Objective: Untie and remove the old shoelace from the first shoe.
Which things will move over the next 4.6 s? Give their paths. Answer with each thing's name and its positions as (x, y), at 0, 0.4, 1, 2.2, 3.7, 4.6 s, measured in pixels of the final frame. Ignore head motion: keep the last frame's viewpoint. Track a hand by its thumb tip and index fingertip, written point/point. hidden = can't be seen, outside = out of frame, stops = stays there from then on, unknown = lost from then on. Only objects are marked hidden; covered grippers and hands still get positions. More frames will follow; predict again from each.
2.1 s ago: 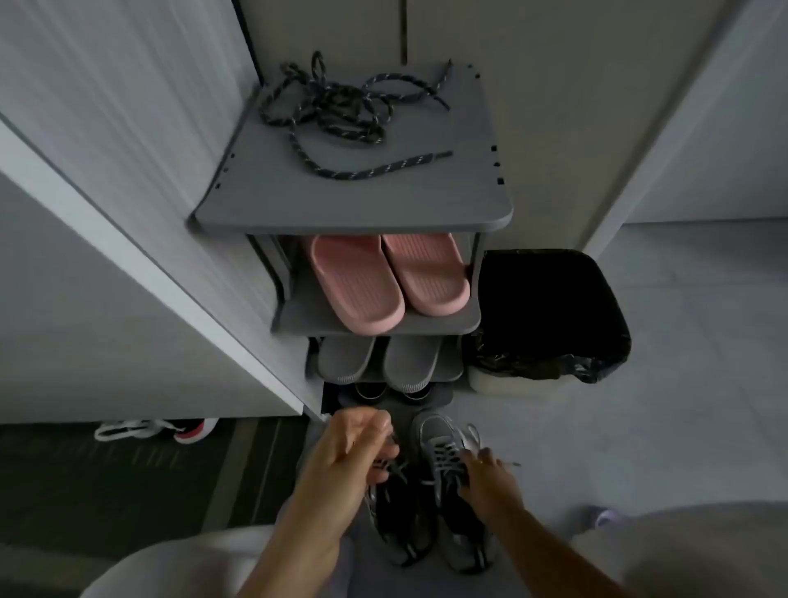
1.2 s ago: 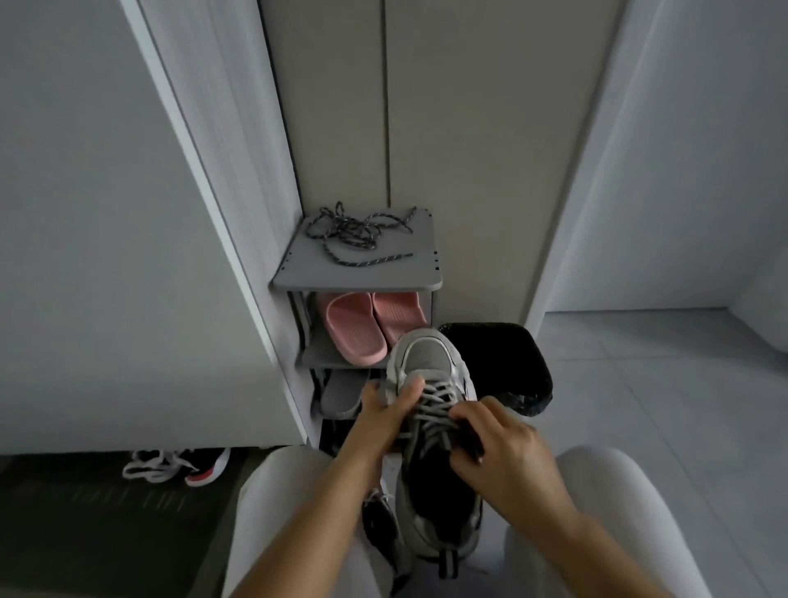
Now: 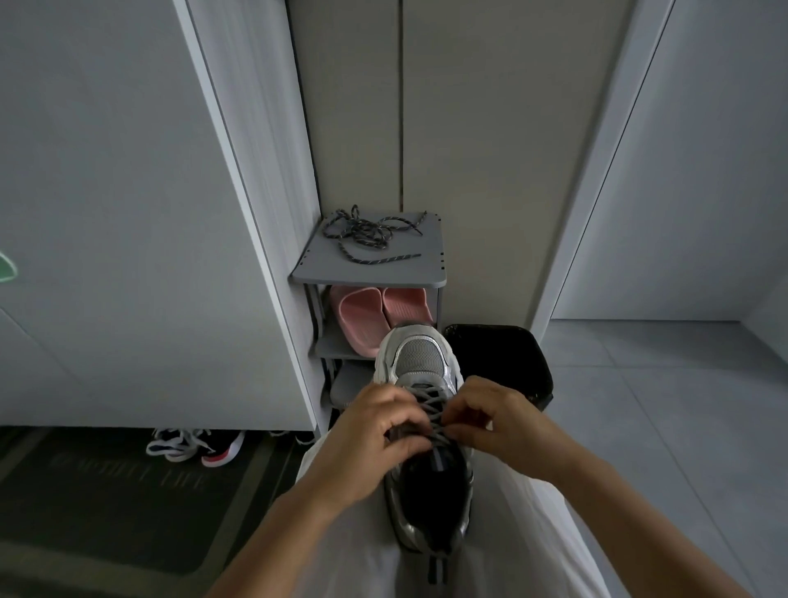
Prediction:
grey and silver sneaker: (426, 449) (428, 440) (431, 441) (445, 489) (429, 464) (423, 464)
light grey shoelace: (431, 414) (430, 408) (431, 410) (435, 432) (423, 409) (424, 401)
left hand: (439, 441)/(436, 415) (418, 414)/(415, 414) (409, 419)/(407, 426) (422, 438)/(422, 439) (383, 386)/(390, 406) (434, 420)/(410, 406)
right hand: (443, 428)/(443, 422) (450, 416)/(455, 421) (450, 419)/(457, 424) (466, 422)/(468, 426) (458, 399)/(470, 418) (425, 392)/(437, 410)

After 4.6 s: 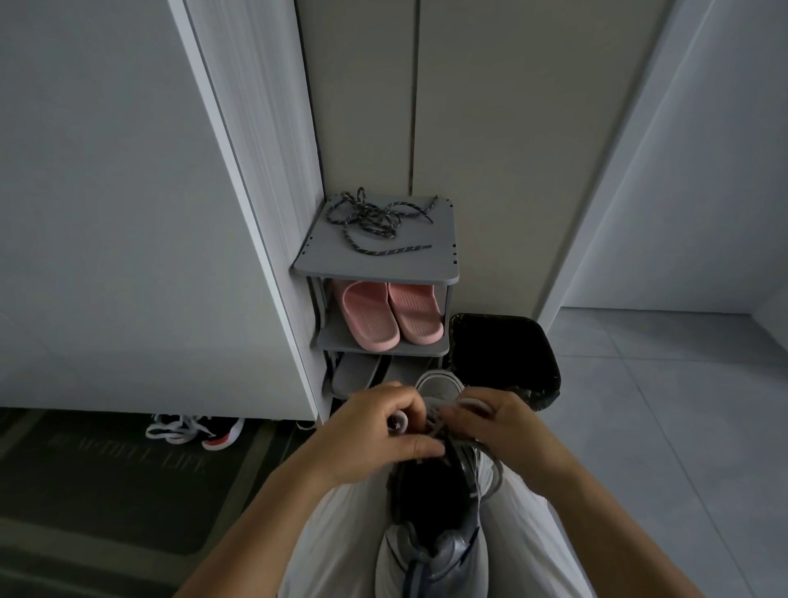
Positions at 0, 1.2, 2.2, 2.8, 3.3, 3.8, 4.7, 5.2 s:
grey and silver sneaker: (435, 488) (432, 459) (435, 455) (432, 456) (437, 453) (433, 458) stops
light grey shoelace: (436, 419) (437, 414) (436, 410) (424, 409) (442, 405) (420, 411) (440, 430) (430, 422)
left hand: (448, 442)/(422, 425) (436, 453)/(419, 449) (436, 426)/(424, 397) (299, 330)/(295, 330) (432, 446)/(424, 429) (419, 463)/(411, 449) (440, 453)/(429, 432) (424, 434)/(409, 434)
right hand: (438, 408)/(450, 428) (475, 408)/(472, 425) (466, 383)/(462, 396) (470, 387)/(457, 401) (483, 382)/(482, 400) (423, 439)/(432, 423) (480, 418)/(480, 421) (447, 426)/(452, 434)

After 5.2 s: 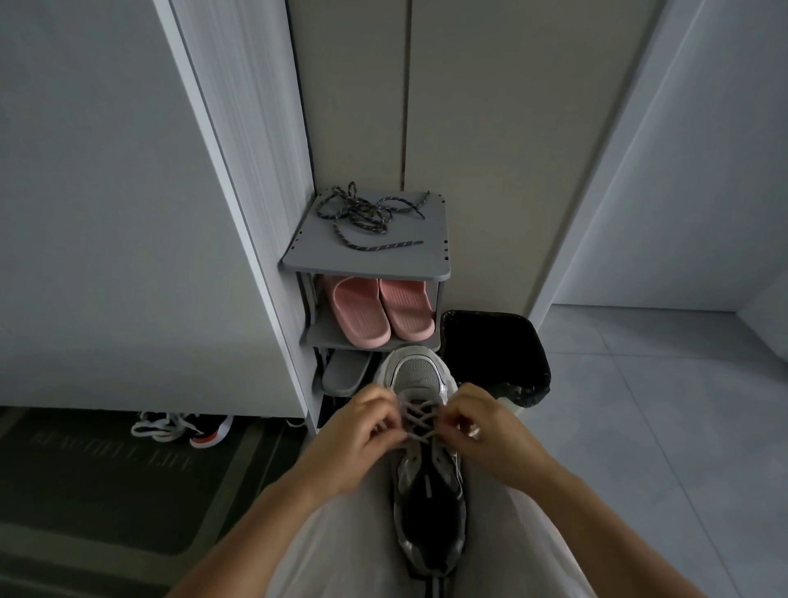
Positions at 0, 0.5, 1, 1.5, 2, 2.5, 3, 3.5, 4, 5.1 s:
left hand: (413, 431)/(398, 432) (417, 426)/(406, 428) (436, 432)/(417, 418) (413, 439)/(396, 420) (377, 434)/(361, 434) (440, 427)/(429, 412) (305, 399)/(308, 407) (419, 436)/(403, 441) (353, 426)/(345, 400) (413, 458)/(392, 416)
right hand: (437, 424)/(442, 431) (438, 418)/(445, 422) (422, 426)/(431, 428) (426, 423)/(439, 418) (467, 411)/(470, 408) (430, 422)/(436, 426) (490, 412)/(498, 421) (430, 423)/(445, 428) (450, 409)/(457, 425) (412, 450)/(417, 432)

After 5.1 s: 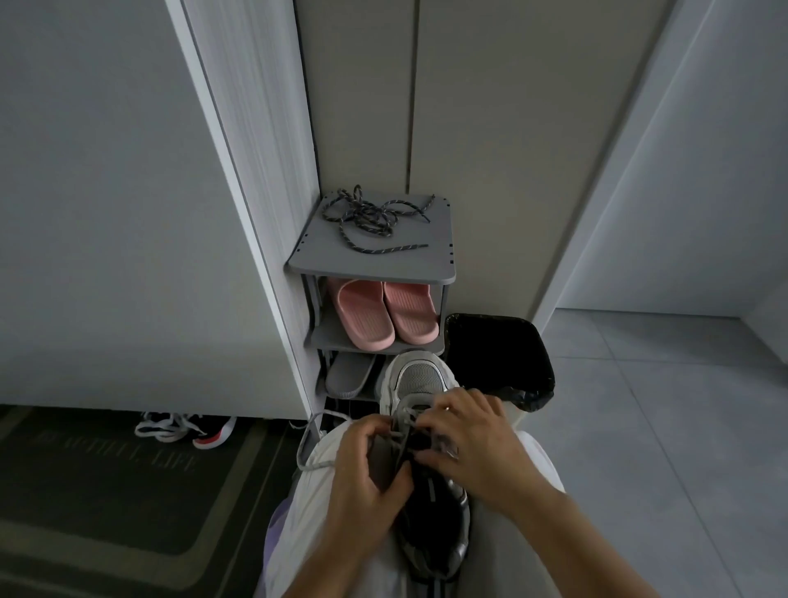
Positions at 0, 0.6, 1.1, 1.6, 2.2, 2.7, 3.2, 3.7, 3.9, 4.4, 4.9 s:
light grey shoelace: (410, 427) (424, 431) (414, 426) (430, 415) (426, 420) stops
left hand: (419, 462)/(397, 419) (417, 463)/(387, 422) (416, 463)/(398, 429) (436, 429)/(429, 408) (397, 412)/(391, 415) (381, 406)/(377, 412) (403, 406)/(396, 413) (431, 419)/(424, 409) (413, 419)/(405, 421) (416, 435)/(412, 420) (347, 404)/(346, 408)
right hand: (417, 454)/(421, 435) (467, 448)/(471, 444) (421, 461)/(434, 463) (444, 409)/(440, 405) (458, 414)/(460, 417) (465, 416)/(466, 419) (469, 405)/(470, 412) (428, 420)/(433, 413) (464, 413)/(467, 419) (430, 414)/(432, 404) (512, 411)/(515, 421)

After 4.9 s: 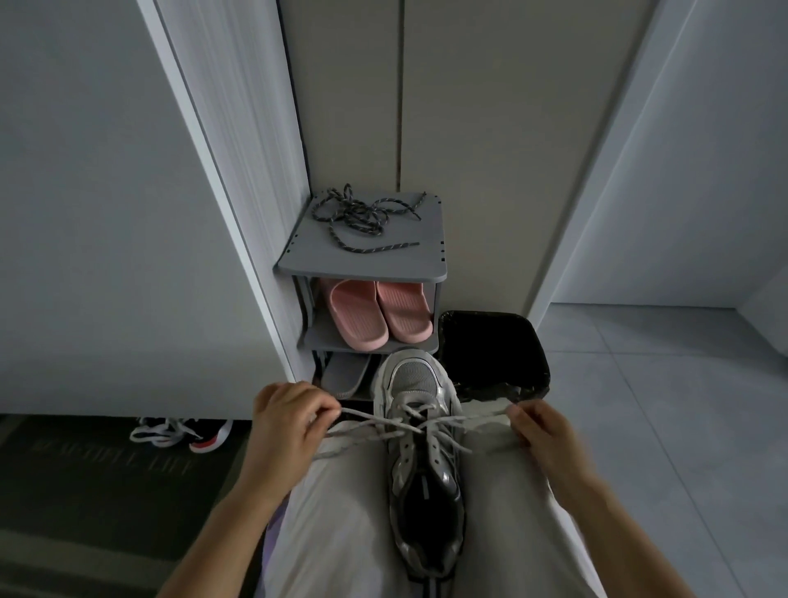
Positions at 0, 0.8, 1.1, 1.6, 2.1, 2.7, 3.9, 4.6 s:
light grey shoelace: (419, 420) (418, 423) (419, 415) (431, 408) (400, 419) (409, 419) (420, 413) (421, 414)
left hand: (338, 405)/(338, 409) (323, 406)/(324, 412) (410, 431)/(409, 435) (426, 416)/(423, 410) (286, 400)/(289, 397) (389, 455)/(384, 417) (406, 433)/(403, 413) (395, 407)/(395, 412)
right hand: (506, 408)/(509, 418) (500, 410)/(502, 411) (417, 417)/(422, 403) (422, 433)/(445, 421) (435, 408)/(433, 414) (424, 416)/(445, 419) (451, 413)/(450, 400) (448, 408)/(452, 410)

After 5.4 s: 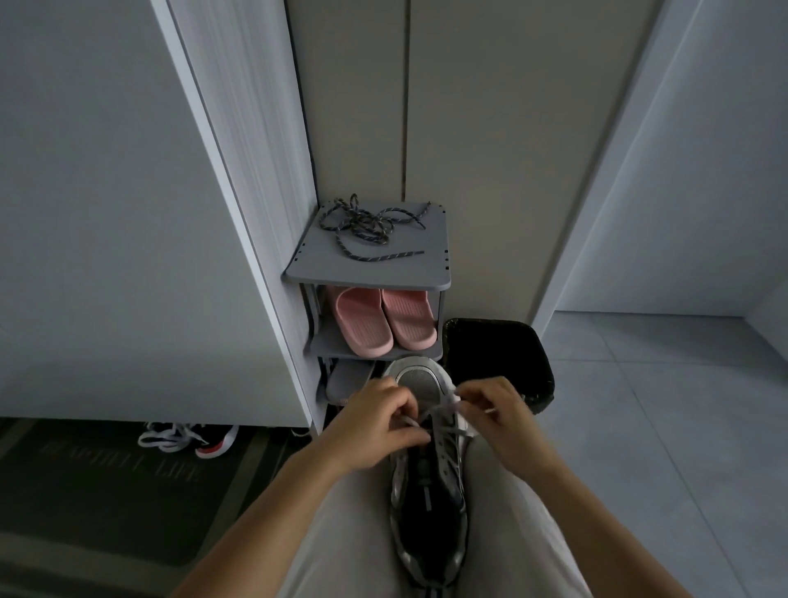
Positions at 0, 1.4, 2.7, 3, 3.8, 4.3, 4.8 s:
light grey shoelace: (433, 414) (417, 416) (422, 420) (420, 420) (420, 420) (427, 418) (430, 418)
left hand: (428, 428)/(419, 418) (414, 424)/(410, 404) (333, 405)/(334, 409) (405, 429)/(408, 421) (412, 417)/(419, 416) (359, 395)/(352, 410) (429, 412)/(423, 402)
right hand: (457, 405)/(452, 398) (426, 416)/(427, 406) (500, 423)/(492, 421) (429, 423)/(431, 419) (431, 419)/(427, 408) (483, 409)/(481, 414) (431, 416)/(431, 402)

